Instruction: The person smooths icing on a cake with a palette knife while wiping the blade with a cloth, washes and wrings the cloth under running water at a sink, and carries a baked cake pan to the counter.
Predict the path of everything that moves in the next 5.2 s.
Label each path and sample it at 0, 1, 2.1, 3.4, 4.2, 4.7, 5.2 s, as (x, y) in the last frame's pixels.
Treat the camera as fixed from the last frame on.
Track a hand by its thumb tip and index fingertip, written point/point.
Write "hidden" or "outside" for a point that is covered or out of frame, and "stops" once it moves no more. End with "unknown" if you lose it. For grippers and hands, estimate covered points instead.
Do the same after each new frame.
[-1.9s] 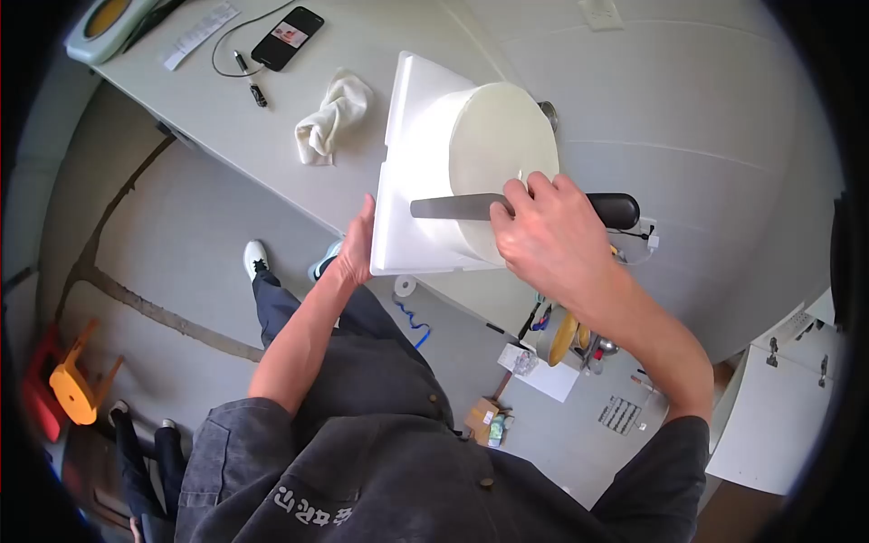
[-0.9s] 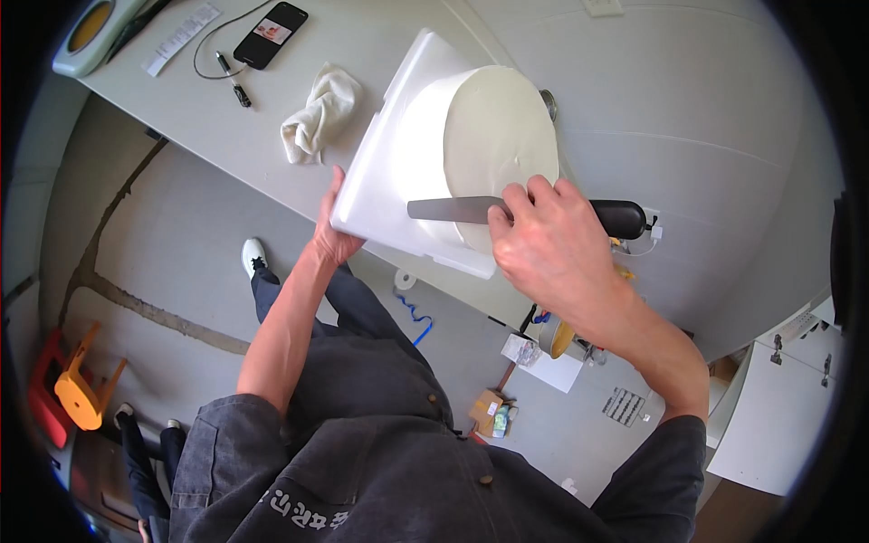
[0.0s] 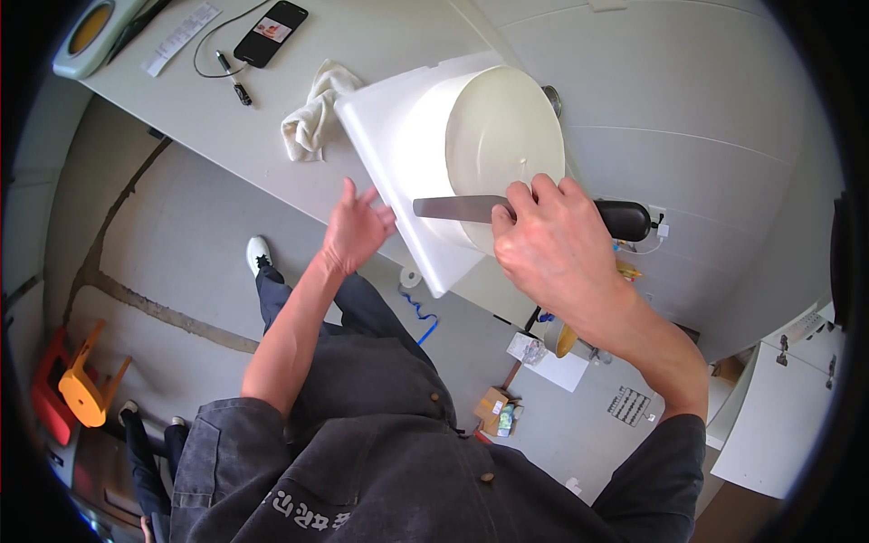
palette knife with black handle: (513, 209) (511, 219) (519, 220) (515, 218) (514, 214) (526, 304) (603, 291)
white iced cake on square board: (474, 159) (470, 159) (476, 153) (474, 158) (471, 152) (487, 161) (496, 165)
left hand: (352, 176)/(400, 182) (341, 165)/(389, 177) (353, 175)/(398, 182) (348, 179)/(389, 176) (343, 178)/(383, 177) (329, 177)/(374, 180) (351, 182)/(362, 176)
right hand: (530, 238)/(536, 237) (523, 253)/(530, 251) (530, 250)/(532, 245) (520, 253)/(525, 248) (522, 245)/(525, 241) (573, 312)/(574, 310) (589, 308)/(592, 300)

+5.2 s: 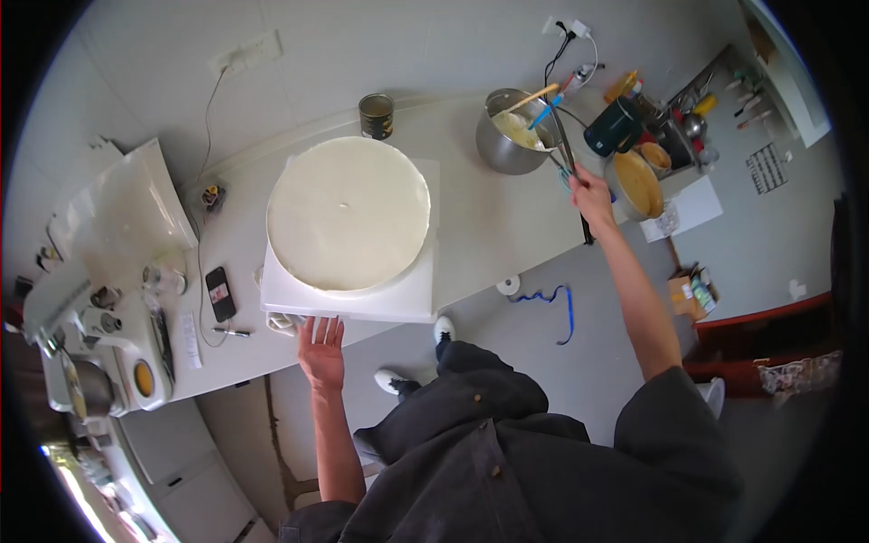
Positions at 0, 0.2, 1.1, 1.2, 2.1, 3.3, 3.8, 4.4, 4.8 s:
palette knife with black handle: (566, 152) (554, 140) (548, 160) (553, 133) (259, 363) (449, 194) (432, 182) (403, 214) (424, 179)
white cloth: (281, 322) (281, 322) (281, 322) (281, 322) (253, 379) (280, 266) stops
left hand: (296, 329)/(311, 313) (318, 321)/(321, 311) (341, 334)/(335, 332) (325, 340)/(314, 336) (274, 382)/(270, 371) (319, 322)/(314, 316) (330, 319)/(321, 313) (329, 321)/(318, 315) (304, 312)/(302, 311)
right hand: (572, 180)/(571, 169) (557, 164)/(557, 147) (554, 192)/(542, 189) (561, 173)/(543, 170) (304, 393)/(304, 384) (464, 233)/(464, 210) (453, 220)/(451, 197) (435, 249)/(427, 226) (452, 219)/(449, 198)

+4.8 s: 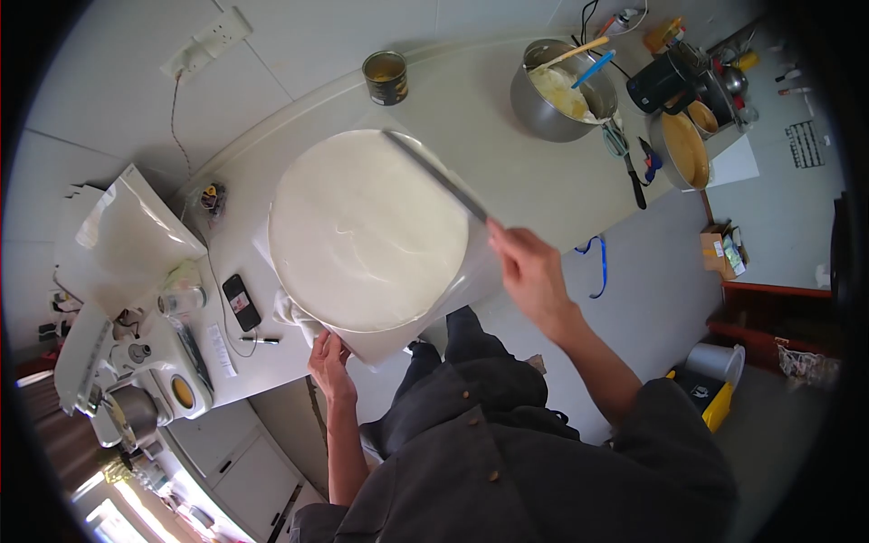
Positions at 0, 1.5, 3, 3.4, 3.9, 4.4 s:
palette knife with black handle: (459, 194) (409, 308) (302, 408) (360, 433) (473, 175) (445, 170)
white cloth: (295, 315) (295, 315) (278, 435) (283, 391) (299, 321) (299, 321)
left hand: (333, 334)/(330, 327) (320, 338)/(318, 329) (311, 409)/(304, 398) (289, 376)/(282, 367) (358, 366)/(348, 350) (373, 345)/(367, 330)
right hand: (496, 247)/(492, 222) (475, 326)/(455, 312) (338, 429)/(343, 422) (421, 448)/(411, 434) (507, 219)/(504, 200) (484, 209)/(479, 192)

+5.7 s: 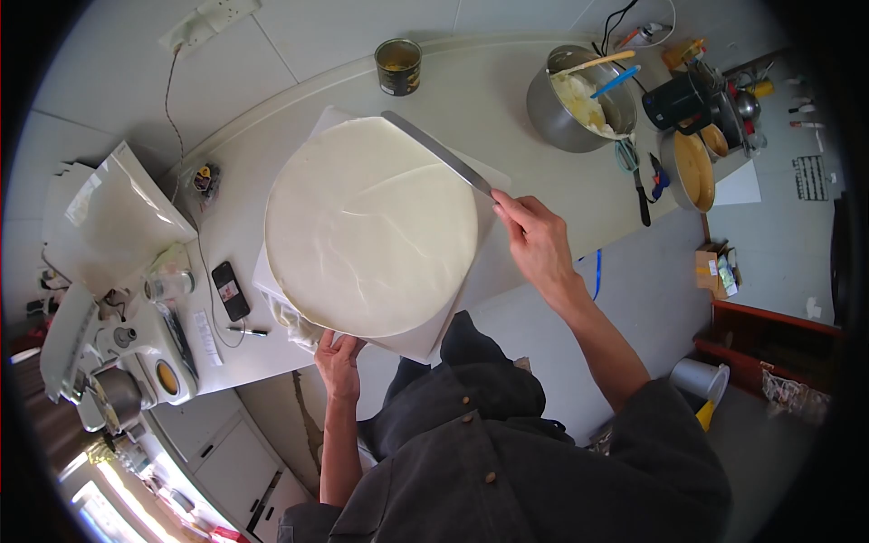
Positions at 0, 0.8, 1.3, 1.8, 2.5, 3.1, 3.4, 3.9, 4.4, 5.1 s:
palette knife with black handle: (462, 168) (403, 322) (604, 124) (602, 233) (519, 250) (303, 393) (294, 391) (358, 409) (431, 385) (480, 149)
white cloth: (295, 324) (295, 324) (295, 324) (295, 324) (265, 325) (285, 448) (257, 434) (242, 384) (325, 348) (325, 348)
left hand: (351, 333)/(343, 315) (350, 334)/(342, 317) (328, 334)/(330, 323) (321, 333)/(325, 323) (314, 325)/(285, 303) (305, 413)/(308, 406) (292, 385)/(295, 376) (305, 342)/(272, 329) (284, 261)/(274, 242) (360, 366)/(345, 333)
right hand: (501, 211)/(498, 194) (468, 348)/(452, 330) (605, 164)/(611, 144) (596, 284)/(602, 259) (534, 344)/(524, 306) (350, 418)/(335, 398) (331, 417)/(339, 413) (402, 447)/(403, 427) (468, 442)/(465, 416) (519, 199)/(513, 181)

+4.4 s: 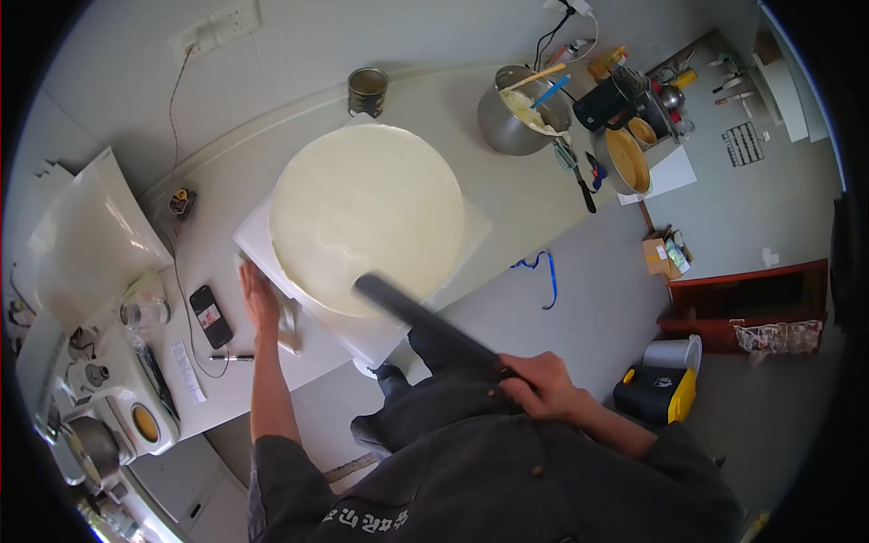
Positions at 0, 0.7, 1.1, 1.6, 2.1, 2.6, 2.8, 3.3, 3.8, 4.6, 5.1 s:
palette knife with black handle: (455, 338) (458, 142) (445, 147) (431, 180) (443, 169) (444, 146) (439, 151) (433, 198) (439, 249) (558, 217) (355, 386)
white iced cake on square board: (365, 227) (380, 210) (381, 209) (377, 213) (373, 219) (376, 217) (376, 218) (374, 221) (371, 225) stops
white cloth: (288, 323) (288, 323) (288, 323) (288, 323) (288, 323) (288, 323) (288, 323) (288, 323) (288, 323) (334, 333) (337, 386)
left hand: (266, 280)/(256, 261) (366, 360)/(344, 333) (361, 354)/(326, 338) (356, 352)/(326, 334) (301, 350)/(300, 343) (320, 326)/(321, 321) (316, 325)/(319, 321) (315, 325)/(319, 320) (303, 318)/(308, 311) (321, 343)/(319, 315) (321, 383)/(316, 376)
right hand: (502, 386)/(493, 358) (493, 178)/(487, 164) (480, 178)/(473, 165) (478, 204)/(466, 191) (487, 209)/(477, 194) (481, 175)/(475, 163) (476, 177)/(470, 165) (480, 219)/(469, 205) (497, 264)/(486, 257) (567, 260)/(568, 236) (429, 405)/(409, 385)

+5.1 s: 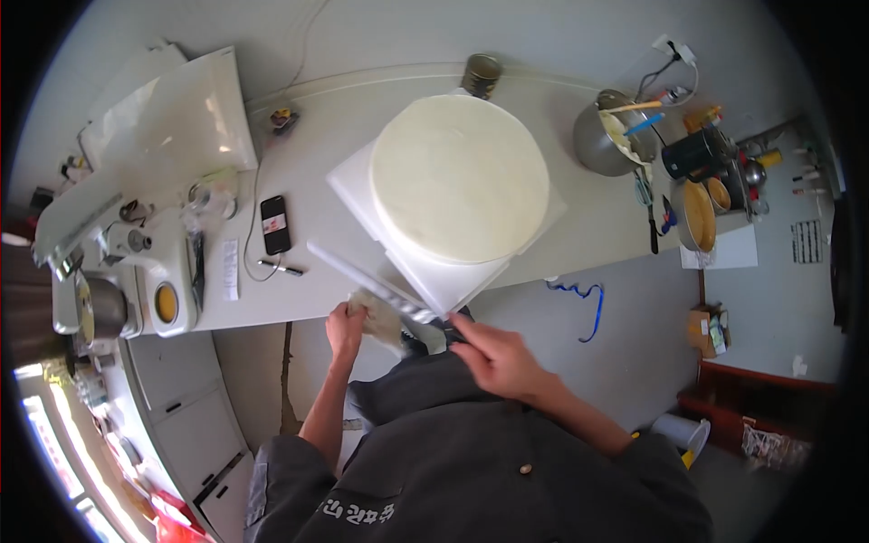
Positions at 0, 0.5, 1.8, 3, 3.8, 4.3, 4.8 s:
palette knife with black handle: (405, 301) (324, 315) (567, 154) (546, 142) (531, 148) (514, 206) (624, 140)
white cloth: (376, 318) (337, 310) (355, 249) stops
left hand: (359, 316)/(356, 309) (339, 313)/(350, 312) (411, 277)/(409, 270) (381, 269)/(372, 263) unknown
right hand: (466, 344)/(455, 317) (351, 345)/(360, 341) (586, 193)/(585, 180) (571, 181)/(569, 167) (563, 181)/(559, 170) (555, 235)/(549, 220) (627, 173)/(627, 162)

